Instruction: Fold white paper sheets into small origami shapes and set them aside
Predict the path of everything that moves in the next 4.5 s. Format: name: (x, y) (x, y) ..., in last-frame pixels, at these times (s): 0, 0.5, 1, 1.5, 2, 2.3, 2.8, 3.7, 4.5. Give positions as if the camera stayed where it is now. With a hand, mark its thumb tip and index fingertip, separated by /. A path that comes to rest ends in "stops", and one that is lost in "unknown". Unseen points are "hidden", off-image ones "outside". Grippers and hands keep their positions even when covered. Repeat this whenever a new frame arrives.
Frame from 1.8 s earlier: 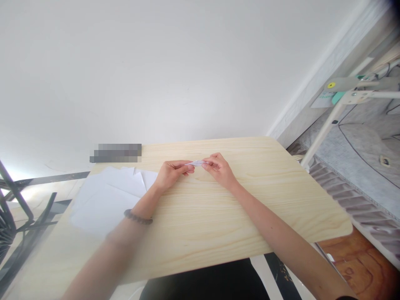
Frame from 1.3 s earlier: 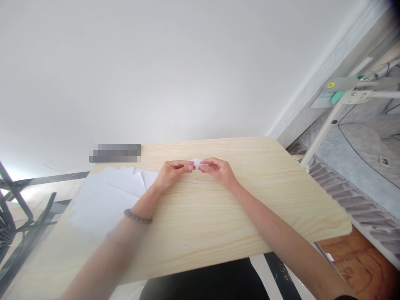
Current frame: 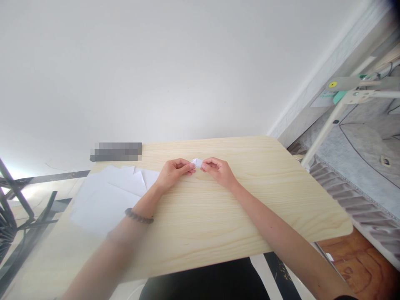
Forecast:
left hand: (194, 165)/(194, 167) (193, 164)/(191, 164) (196, 170)/(197, 168) (196, 169)/(197, 171) (198, 174)/(199, 173) (198, 176)/(199, 176) (195, 172)/(196, 177) stops
right hand: (204, 167)/(202, 166) (204, 164)/(204, 165) (201, 169)/(203, 166) (200, 170)/(199, 173) (203, 167)/(203, 170) (201, 171)/(204, 176) (201, 171)/(205, 178) (201, 176)/(204, 181) (202, 173)/(206, 183)

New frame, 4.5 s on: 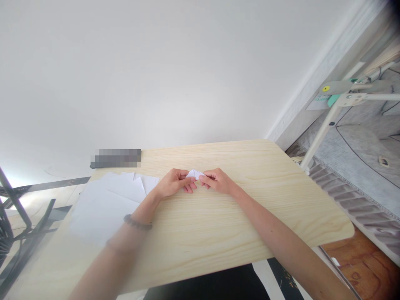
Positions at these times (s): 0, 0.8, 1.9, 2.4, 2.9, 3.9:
left hand: (196, 178)/(197, 185) (194, 174)/(198, 176) (193, 177)/(194, 186) stops

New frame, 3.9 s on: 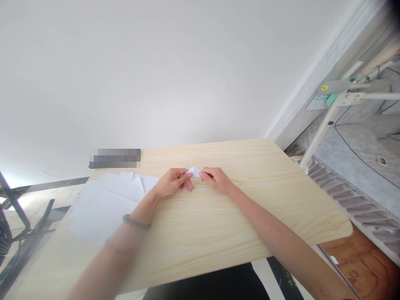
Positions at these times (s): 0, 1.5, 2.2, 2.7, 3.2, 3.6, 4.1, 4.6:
small folded white origami paper: (194, 172) (194, 183) (197, 170) (198, 170) (195, 173) (197, 175) (194, 178) (194, 177)
left hand: (193, 175)/(194, 184) (195, 178)/(195, 182) (197, 178)/(197, 165) (197, 179)/(196, 167) (192, 171)/(193, 172) (194, 174)/(195, 173) (194, 171)/(198, 180) (193, 172)/(195, 175)

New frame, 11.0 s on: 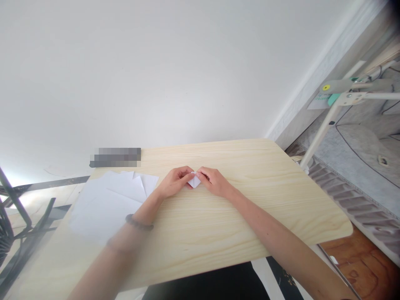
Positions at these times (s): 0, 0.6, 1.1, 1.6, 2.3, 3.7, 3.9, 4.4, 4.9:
small folded white origami paper: (194, 180) (194, 182) (194, 177) (194, 177) (195, 178) (195, 173) (195, 174) (196, 180) (194, 171)
left hand: (196, 175)/(197, 179) (195, 174)/(195, 175) (198, 181)/(198, 178) (197, 180)/(197, 179) (197, 182)/(197, 181) (195, 173)/(197, 174) (194, 170)/(195, 169) (195, 174)/(197, 176) (187, 163)/(189, 165)
right hand: (199, 175)/(202, 182) (199, 176)/(201, 182) (200, 174)/(201, 180) (200, 173)/(201, 179) (200, 173)/(201, 179) (201, 172)/(203, 179) (200, 173)/(201, 177) (200, 174)/(199, 178) (204, 167)/(202, 168)

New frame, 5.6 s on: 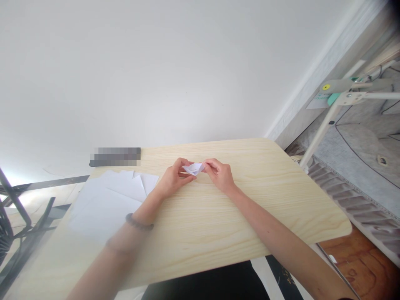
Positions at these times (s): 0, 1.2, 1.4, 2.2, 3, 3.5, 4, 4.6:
left hand: (195, 177)/(190, 168) (194, 177)/(195, 170) (193, 176)/(194, 172) (194, 174)/(195, 172) (194, 174)/(191, 171) (195, 173)/(191, 171) (192, 171)/(192, 169) (192, 170)/(191, 170)
right hand: (206, 166)/(202, 165) (200, 176)/(197, 172) (199, 177)/(196, 174) (199, 175)/(200, 174) (200, 174)/(202, 174) (200, 172)/(205, 168) (201, 170)/(205, 169) (198, 178)/(200, 168)

